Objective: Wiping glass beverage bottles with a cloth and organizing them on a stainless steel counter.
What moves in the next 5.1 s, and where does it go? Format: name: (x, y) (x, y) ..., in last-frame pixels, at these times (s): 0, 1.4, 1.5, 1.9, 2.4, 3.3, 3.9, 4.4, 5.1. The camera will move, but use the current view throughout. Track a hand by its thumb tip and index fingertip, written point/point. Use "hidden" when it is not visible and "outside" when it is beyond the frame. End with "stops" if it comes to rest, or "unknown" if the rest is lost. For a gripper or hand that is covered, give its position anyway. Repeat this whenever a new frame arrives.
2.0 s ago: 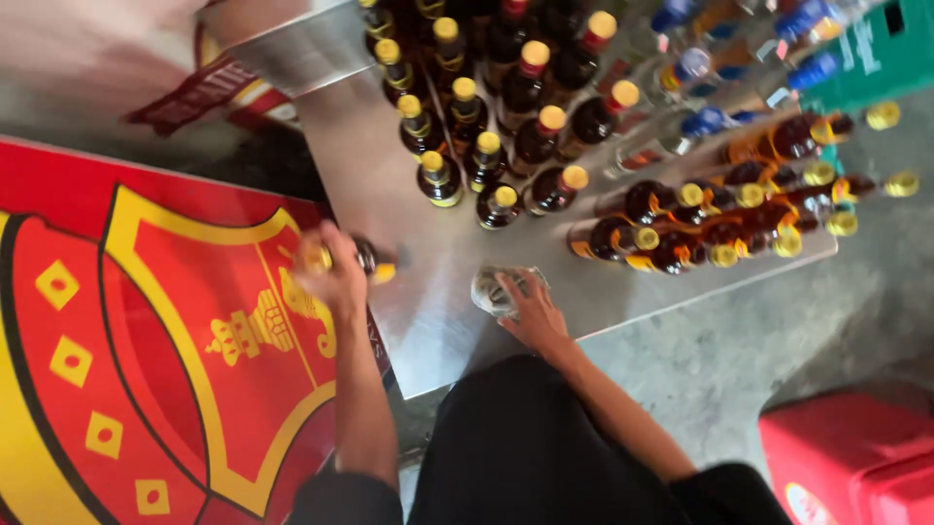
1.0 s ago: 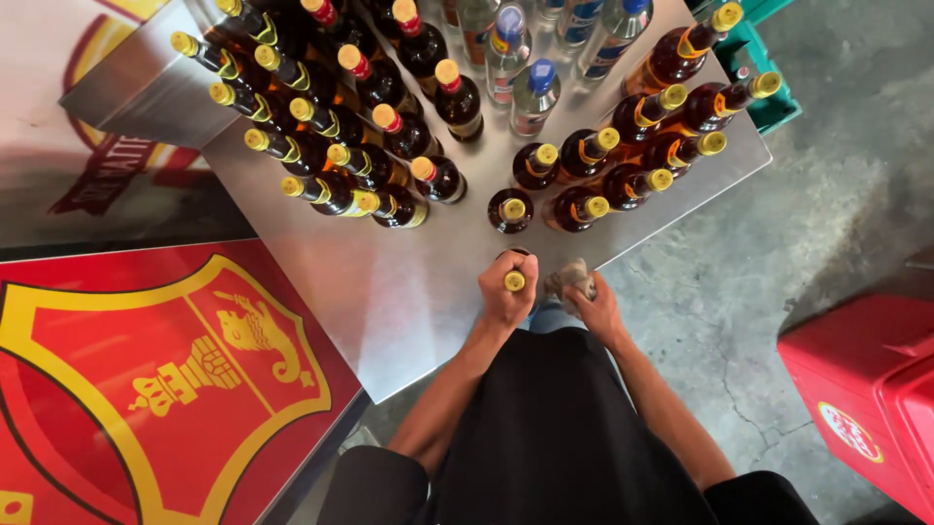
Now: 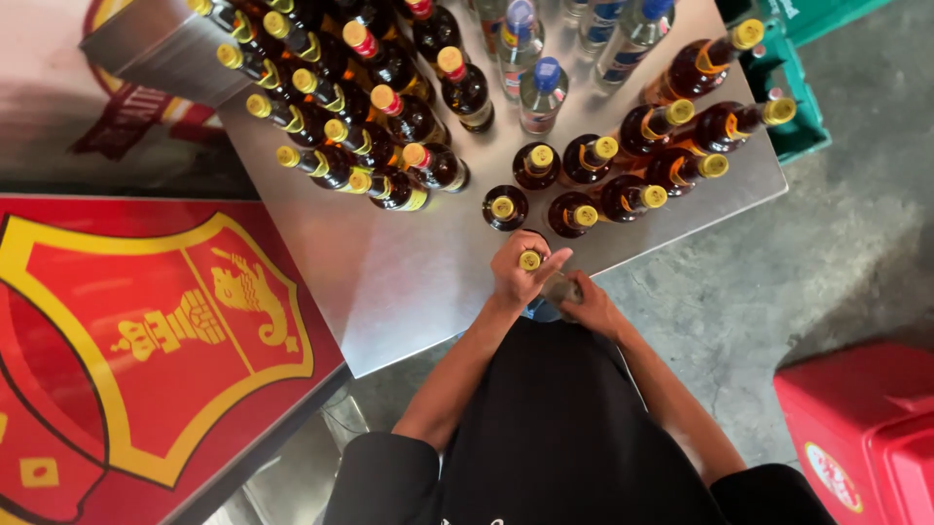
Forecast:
gray cloth: (562, 287) (397, 305) (382, 310) (327, 343) (318, 340) (292, 220) (264, 151) (284, 129) (258, 168)
left hand: (562, 249)/(541, 253) (373, 314)/(378, 313) (355, 314)/(356, 315) (295, 340)/(290, 335) (284, 297)/(281, 295) (324, 213)/(277, 198) (282, 138)/(241, 122) (289, 107)/(287, 107) (262, 160)/(248, 155)
right hand: (563, 302)/(566, 277) (408, 297)/(401, 280) (402, 291)/(392, 278) (357, 336)/(347, 320) (341, 317)/(340, 300) (377, 261)/(379, 226) (306, 239)/(291, 209) (304, 239)/(291, 207) (312, 241)/(298, 213)

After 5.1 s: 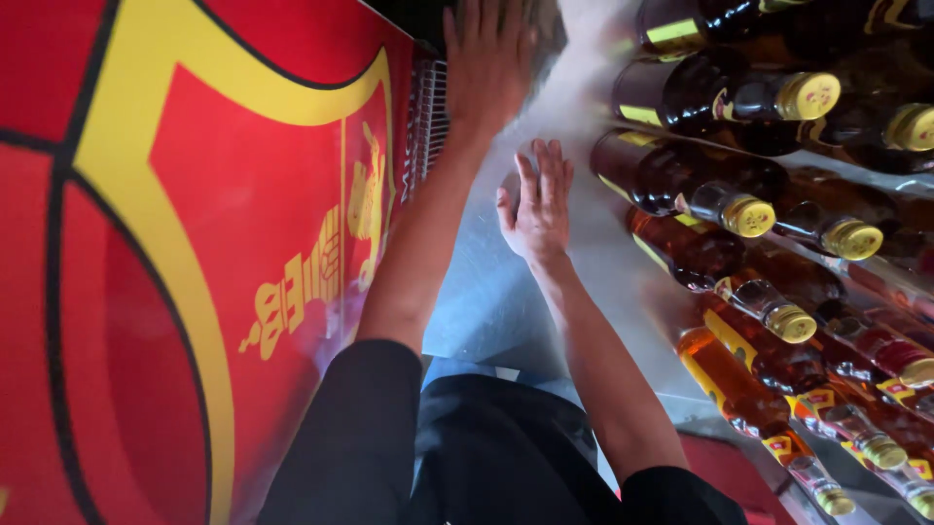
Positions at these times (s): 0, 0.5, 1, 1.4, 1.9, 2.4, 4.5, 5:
gray cloth: (514, 36) (524, 50) (534, 63) (488, 134) (525, 88) (560, 23) hidden hidden
right hand: (501, 192)/(522, 154) (514, 184)/(532, 150) (516, 185)/(531, 151) (527, 183)/(551, 152) (525, 183)/(552, 149) (530, 187)/(547, 162) (533, 167)/(542, 155) (534, 169)/(543, 157)

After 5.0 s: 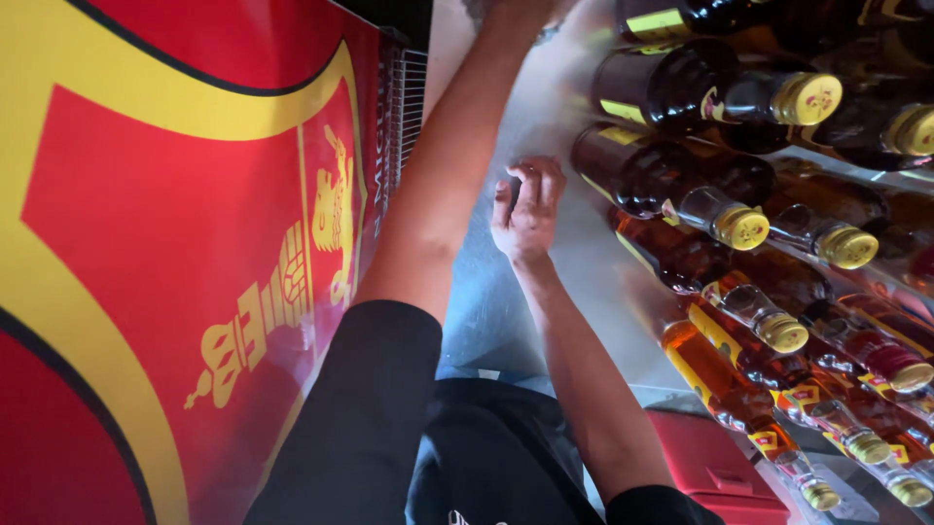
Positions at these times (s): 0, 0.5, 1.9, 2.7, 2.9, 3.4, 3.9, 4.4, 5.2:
gray cloth: hidden (481, 59) (588, 315) (443, 320) (441, 322) (564, 360) (694, 403) (831, 421) (786, 411)
right hand: (504, 182)/(514, 169) (508, 188)/(515, 178) (604, 415)/(607, 414) (578, 393)/(581, 390) (583, 401)/(585, 396) (639, 433)/(643, 430) (695, 469)/(693, 466) (723, 479)/(721, 475) (713, 466)/(712, 459)

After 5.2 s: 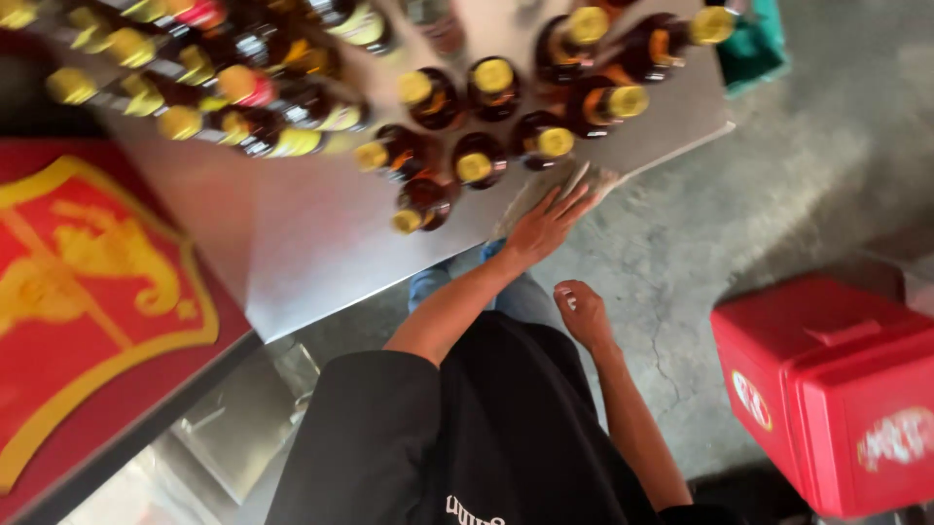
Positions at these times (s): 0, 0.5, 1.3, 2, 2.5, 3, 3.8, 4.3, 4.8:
gray cloth: (558, 197) (362, 288) (252, 381) (484, 335) (493, 311) (323, 351) (245, 446) (277, 424) (273, 439)
amber bottle with gold cap: (422, 206) (422, 206) (422, 206) (401, 227) (400, 214) (289, 331) (221, 429) (277, 334) (298, 326)
left hand: (562, 220)/(584, 194) (375, 315)/(387, 292) (255, 403)/(244, 373) (387, 315)/(368, 274) (394, 235)/(392, 257) (190, 441)/(214, 458) outside outside/(96, 469) (244, 496)/(206, 413)
right hand: (558, 292)/(558, 286) (474, 303)/(476, 293) (346, 360)/(341, 348) (449, 369)/(436, 314) (436, 354)/(436, 286) (320, 365)/(296, 324) (228, 490)/(188, 418) (247, 433)/(252, 369) (266, 444)/(224, 399)

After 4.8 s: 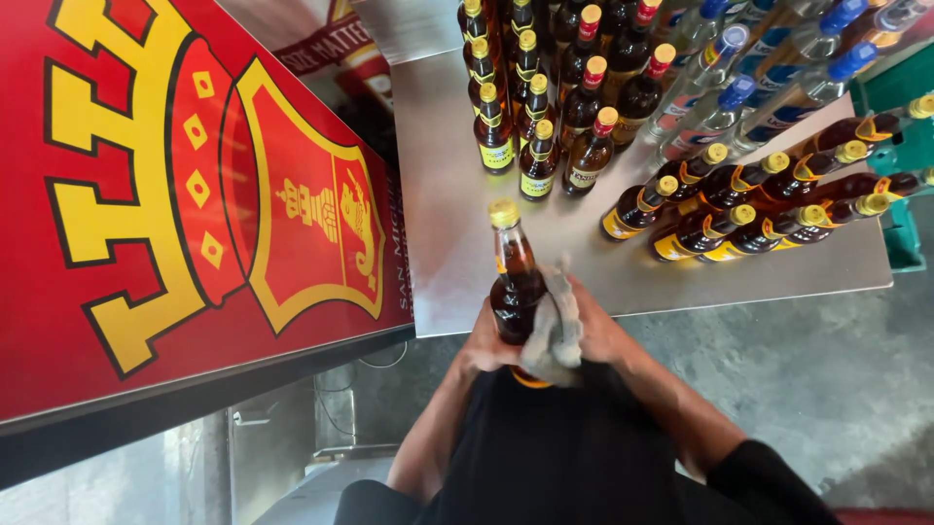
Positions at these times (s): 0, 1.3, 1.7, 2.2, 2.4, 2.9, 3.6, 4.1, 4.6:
gray cloth: (556, 328) (543, 246) (537, 263) (509, 274) (525, 286) (550, 335) (551, 294) (541, 333) (559, 293)
amber bottle with gold cap: (518, 296) (529, 292) (542, 331) (522, 346) (522, 336) (514, 310) (485, 257) (489, 290) (494, 305)
left hand: (537, 352)/(536, 279) (540, 350)/(518, 299) (532, 398)/(575, 354) (477, 246)/(491, 220) (511, 242)/(515, 216) (503, 203)/(506, 222) (410, 203)/(434, 217) (396, 259)/(400, 279) (469, 280)/(466, 311)
right hand: (550, 329)/(535, 283) (514, 266)/(555, 197) (543, 302)/(505, 283) (513, 299)/(492, 272) (527, 311)/(506, 259) (547, 368)/(517, 315) (576, 246)/(531, 246) (498, 296)/(484, 269) (562, 268)/(510, 291)

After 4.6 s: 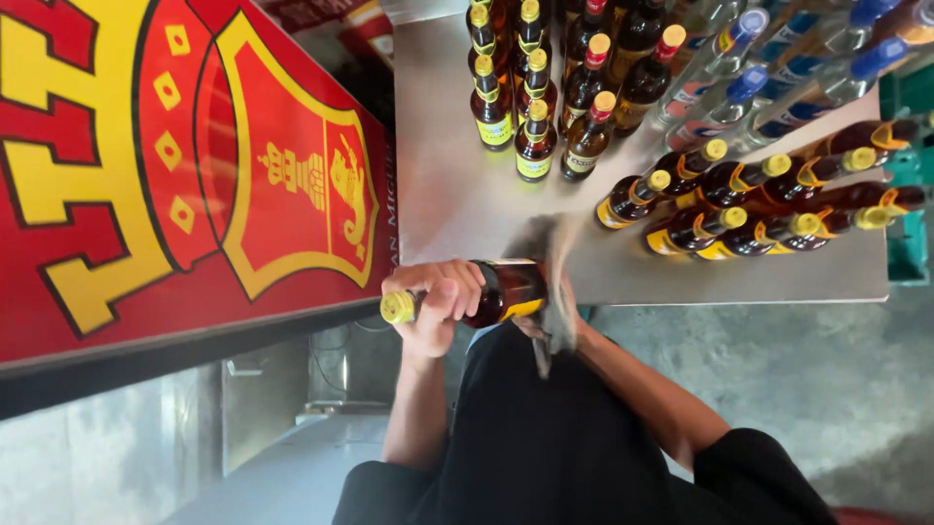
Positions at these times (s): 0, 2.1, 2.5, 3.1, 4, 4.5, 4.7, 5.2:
gray cloth: (552, 284) (528, 290) (529, 286) (530, 290) (531, 281) (582, 257) (614, 271) (645, 283)
amber bottle with gold cap: (482, 295) hidden outside outside outside outside stops
amber bottle with gold cap: (629, 201) (629, 201) (629, 201) (629, 201) (629, 201) (629, 201) (650, 201) (628, 217)
right hand: (558, 259)/(502, 278) (532, 266)/(529, 296) (529, 262)/(529, 293) (529, 265)/(535, 301) (536, 281)/(538, 270) (578, 278)/(582, 249) (606, 292)/(616, 262) (653, 299)/(647, 282)

